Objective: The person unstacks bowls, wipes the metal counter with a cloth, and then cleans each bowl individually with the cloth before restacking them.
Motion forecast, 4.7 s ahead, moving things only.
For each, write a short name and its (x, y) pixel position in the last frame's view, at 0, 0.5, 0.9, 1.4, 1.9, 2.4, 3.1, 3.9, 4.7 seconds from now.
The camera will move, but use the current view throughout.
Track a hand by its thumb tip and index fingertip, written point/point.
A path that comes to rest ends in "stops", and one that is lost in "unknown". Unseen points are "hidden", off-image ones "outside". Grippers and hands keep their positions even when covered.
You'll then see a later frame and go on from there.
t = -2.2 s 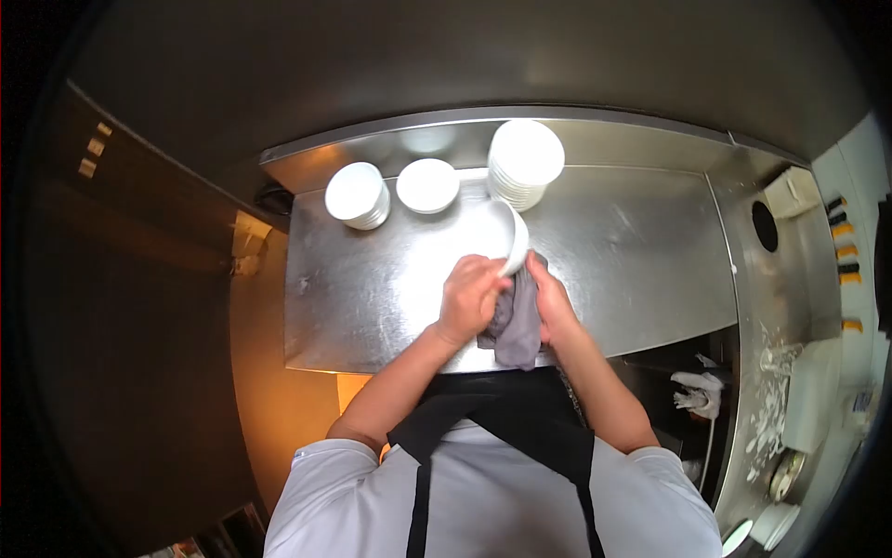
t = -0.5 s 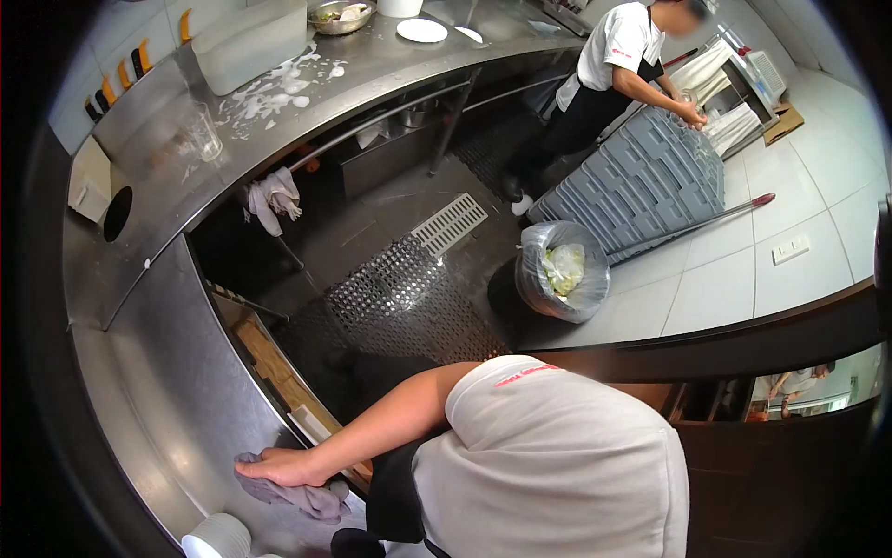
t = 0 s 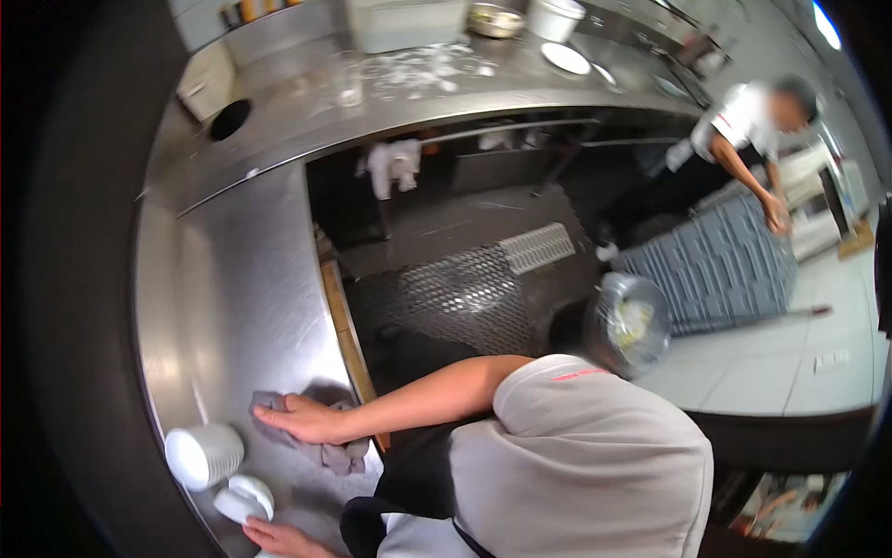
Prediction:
gray cloth: (315, 435) (259, 444) (282, 440) (284, 458) (279, 453) (285, 428) (294, 436) (276, 446) (254, 460)
small white bowl: (247, 497) (240, 458) (245, 470) (266, 475) (279, 480) (252, 475) (249, 460) outside outside
small white bowl: (233, 509) (233, 509) (233, 509) (233, 509) (233, 509) (233, 509) (233, 509) (233, 509) (272, 471)
left hand: (246, 520)/(242, 516) (265, 454)/(268, 454) (252, 497)/(240, 479) (246, 491)/(240, 461) (254, 489)/(253, 456) (260, 497)/(253, 478) (277, 453)/(260, 453) outside (287, 459)/(282, 451)
right hand: (257, 411)/(282, 419) (245, 455)/(245, 440) (215, 430)/(228, 438) (289, 467)/(275, 459) (320, 473)/(294, 465) (208, 399)/(227, 400) (222, 424)/(241, 450) (215, 404)/(234, 436) (242, 468)/(240, 454)

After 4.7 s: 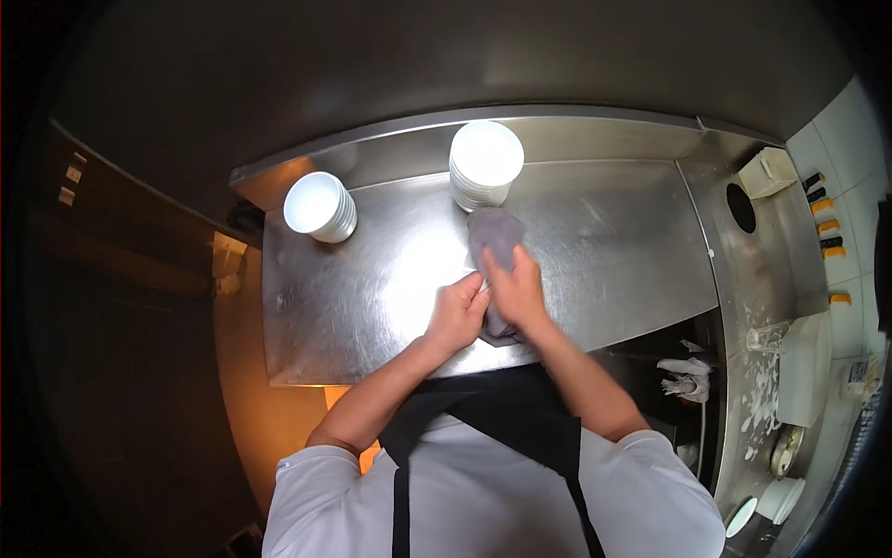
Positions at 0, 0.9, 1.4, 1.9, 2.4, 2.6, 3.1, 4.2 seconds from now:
gray cloth: (493, 258) (479, 281) (460, 276) (484, 285) (504, 266) (503, 256) (507, 275) (512, 265)
small white bowl: (477, 275) (458, 254) (459, 259) (459, 263) (532, 217) (520, 229) (519, 225) (485, 264)
left hand: (486, 293)/(492, 287) (446, 236)/(462, 223) (444, 239)/(481, 245) (429, 230)/(472, 235) (459, 241)/(453, 215) (484, 234)/(472, 206) (492, 271)/(496, 253) (490, 296)/(495, 283)
right hand: (489, 244)/(494, 236) (458, 299)/(460, 280) (461, 332)/(453, 287) (448, 305)/(460, 267) (548, 231)/(543, 217) (521, 251)/(519, 229) (552, 239)/(519, 223) (507, 236)/(498, 227)

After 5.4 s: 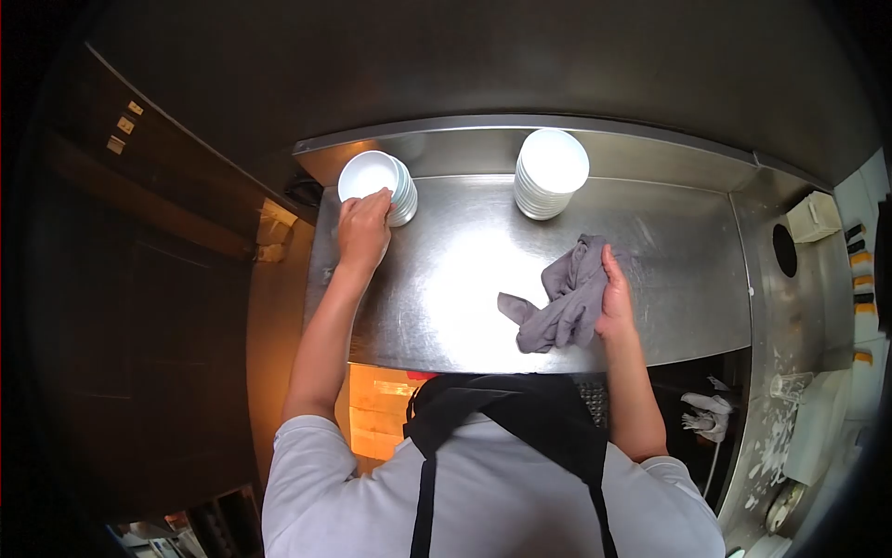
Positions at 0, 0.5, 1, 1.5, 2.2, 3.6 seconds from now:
gray cloth: (566, 297) (570, 294) (578, 293) (582, 276) (590, 303) (580, 294)
small white bowl: (555, 160) (555, 160) (546, 144) (560, 269) (581, 257) (556, 268)
left hand: (388, 206)/(389, 194) (523, 205)/(528, 172) (546, 164)/(535, 172) (557, 294)/(553, 290) (557, 254)/(566, 229) (566, 301)/(566, 244)
right hand: (610, 247)/(584, 247) (615, 255)/(585, 253) (632, 259)/(603, 254) (591, 241)/(573, 240) (628, 257)/(615, 248) (583, 263)/(570, 255)

